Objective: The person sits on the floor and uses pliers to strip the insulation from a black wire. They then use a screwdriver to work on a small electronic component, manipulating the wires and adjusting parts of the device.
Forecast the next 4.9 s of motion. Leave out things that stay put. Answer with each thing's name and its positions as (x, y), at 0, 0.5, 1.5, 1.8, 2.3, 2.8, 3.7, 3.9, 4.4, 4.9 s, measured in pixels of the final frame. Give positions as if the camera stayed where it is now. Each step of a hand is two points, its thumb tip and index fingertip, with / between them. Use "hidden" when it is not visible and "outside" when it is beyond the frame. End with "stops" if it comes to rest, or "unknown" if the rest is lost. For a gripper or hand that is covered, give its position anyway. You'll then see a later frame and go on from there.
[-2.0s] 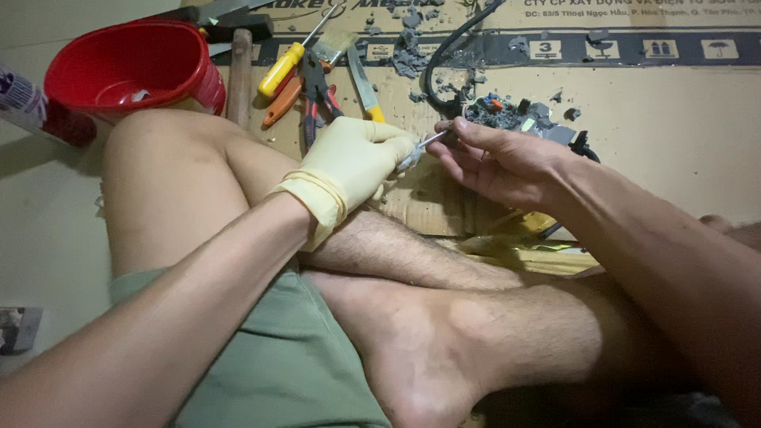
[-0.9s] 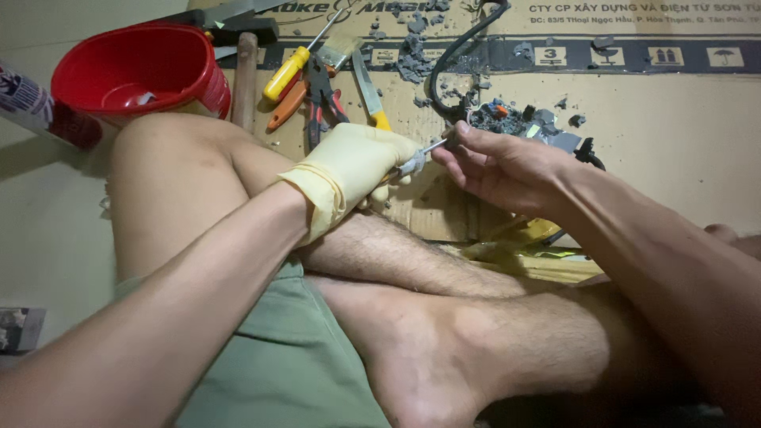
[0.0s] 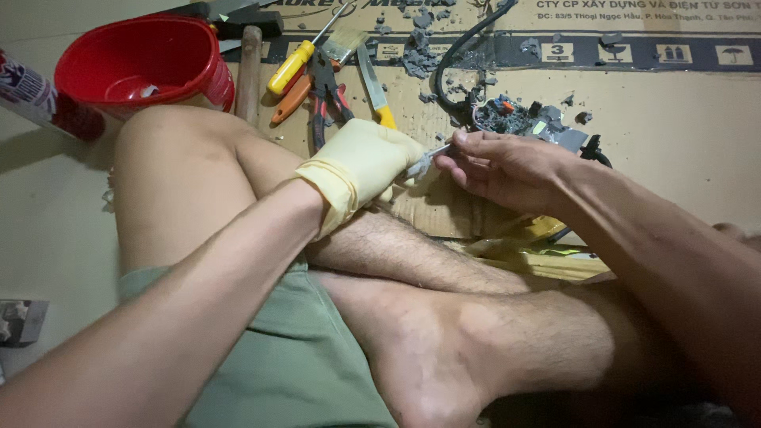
amber-handled screwdriver: (419, 165) (392, 134) (407, 126) (408, 127) (407, 127) (403, 120) (434, 152) stops
small electronic component: (455, 146) (450, 140) (433, 151) (434, 152) (433, 154) (426, 149) (473, 127) (467, 125) (441, 159) (452, 150)
left hand: (417, 161)/(420, 162) (392, 104)/(397, 137) (429, 165)/(407, 150) (433, 167)/(415, 150) (434, 162)/(419, 144) (427, 154)/(419, 141) (421, 151)/(429, 154) (423, 143)/(434, 150) (423, 153)/(428, 164) (423, 155)/(429, 168)
right hand: (457, 137)/(454, 147) (449, 130)/(452, 144) (438, 142)/(436, 152) (433, 150)/(433, 160) (434, 152)/(432, 156) (438, 144)/(423, 148) (478, 143)/(460, 127) (475, 133)/(460, 121) (450, 172)/(455, 162) (462, 150)/(469, 151)

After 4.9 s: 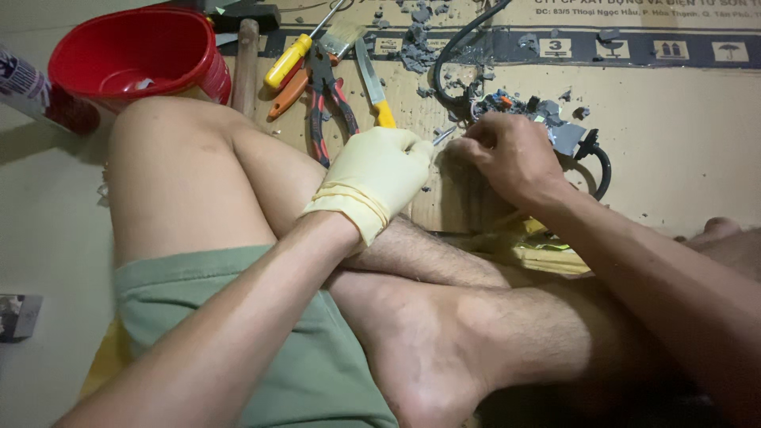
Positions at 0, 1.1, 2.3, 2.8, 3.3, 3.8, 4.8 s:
right hand: (462, 145)/(469, 146) (451, 164)/(464, 137) (442, 158)/(451, 144) (445, 162)/(452, 149) (444, 158)/(450, 145) (444, 156)/(454, 147) (439, 162)/(455, 148)

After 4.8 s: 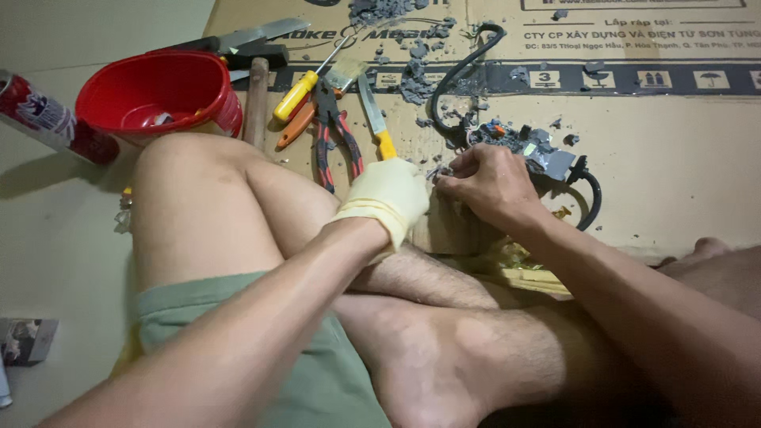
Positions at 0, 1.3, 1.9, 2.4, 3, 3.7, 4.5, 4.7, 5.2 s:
right hand: (438, 188)/(453, 175) (458, 175)/(453, 161) (454, 181)/(459, 172) (451, 184)/(457, 172) (451, 185)/(457, 172) stops

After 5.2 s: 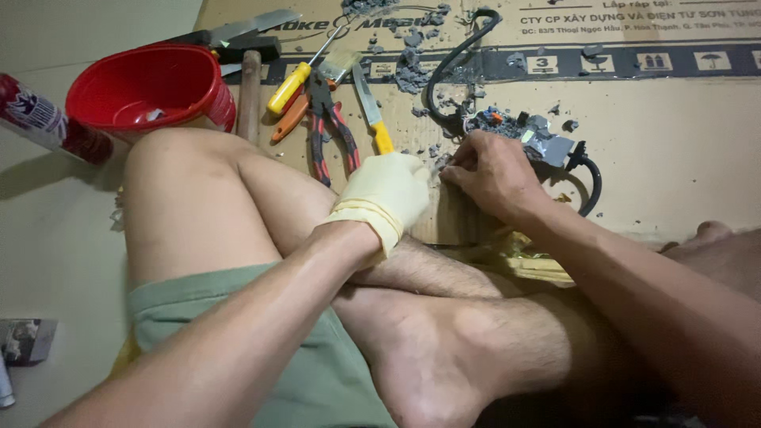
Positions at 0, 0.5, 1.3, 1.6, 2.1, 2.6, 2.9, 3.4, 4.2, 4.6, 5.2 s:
amber-handled screwdriver: (432, 170) (429, 161) (417, 145) (335, 96) (318, 116) stops
small electronic component: (444, 164) (441, 165) (453, 147) (455, 147) (471, 158) (535, 118) (535, 129) (539, 139) (524, 140) (503, 144) (475, 144)
yellow-handled knife: (373, 117) (373, 117) (373, 117) (373, 117) (367, 102) (428, 148) (429, 200) (394, 141) (400, 192) (369, 127) (467, 122)
left hand: (426, 172)/(426, 181) (417, 163)/(424, 176) (404, 156)/(412, 168) (352, 131)/(340, 124) (397, 138)/(373, 132) (413, 157)/(428, 155) (412, 202)/(418, 199) (376, 165)/(379, 163) (378, 196)/(381, 199) (362, 147)/(354, 146) (463, 138)/(478, 125)
right hand: (448, 180)/(458, 169) (444, 181)/(455, 167) (461, 153)/(456, 150) (456, 158)/(452, 148) (477, 167)/(473, 152) (539, 124)/(549, 110) (537, 141)/(545, 126) (540, 159)/(545, 146) (528, 148)/(531, 142) (512, 152)/(513, 145) (491, 145)/(487, 143)

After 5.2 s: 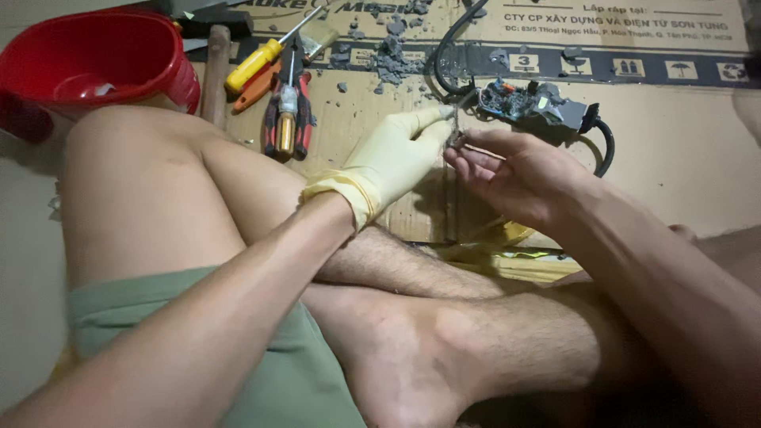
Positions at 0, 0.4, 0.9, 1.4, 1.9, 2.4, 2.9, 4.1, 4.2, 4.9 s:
small electronic component: (455, 139) (460, 132) (466, 130) (466, 133) (471, 134) (473, 133) (478, 130) (481, 129) (483, 128) (483, 119)
yellow-handled knife: (449, 115) (457, 136) (457, 134) (458, 132) (446, 146) (448, 144) (450, 148) (448, 146) (450, 150) (443, 142)
left hand: (444, 132)/(459, 119) (456, 142)/(461, 124) (463, 139)/(461, 132) (465, 142)/(468, 132) (458, 137)/(464, 133) (462, 135)/(467, 130) (472, 133)/(479, 123) (476, 132)/(481, 128) (478, 134)/(484, 129) (467, 126)/(472, 120)
right hand: (471, 140)/(467, 138) (475, 137)/(470, 134) (481, 139)/(475, 137) (483, 143)/(479, 141) (485, 142)/(481, 140) (488, 135)/(483, 134) (491, 128)/(487, 134) (493, 124)/(487, 133) (496, 122)/(489, 132) (503, 113)/(496, 125)

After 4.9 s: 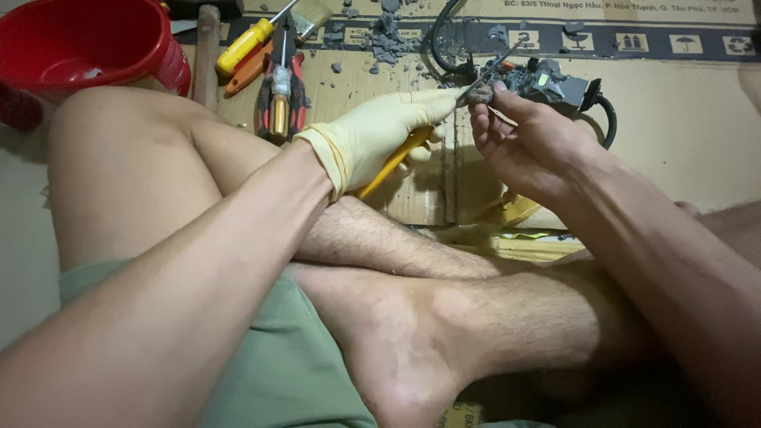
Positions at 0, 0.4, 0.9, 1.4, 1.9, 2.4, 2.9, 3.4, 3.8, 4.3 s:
small electronic component: (479, 94) (485, 93) (469, 94) (424, 184) (443, 141) (464, 94) (465, 89) (464, 94) stops
yellow-handled knife: (438, 118) (440, 120) (438, 117) (416, 107) (405, 91) (428, 111) (433, 119) (433, 122) (439, 116) (435, 123)
left hand: (463, 102)/(468, 96) (456, 111)/(472, 109) (455, 105)/(473, 96) (430, 82)/(448, 92) (412, 75)/(437, 88) (447, 89)/(455, 108) (452, 108)/(467, 100) (465, 105)/(466, 91) (459, 104)/(460, 95) (459, 109)/(470, 88)
right hand: (500, 87)/(493, 101) (503, 89)/(486, 100) (479, 103)/(473, 93) (493, 104)/(493, 105) (427, 186)/(425, 173) (476, 107)/(466, 95) (475, 90)/(470, 91) (476, 101)/(476, 100) stops

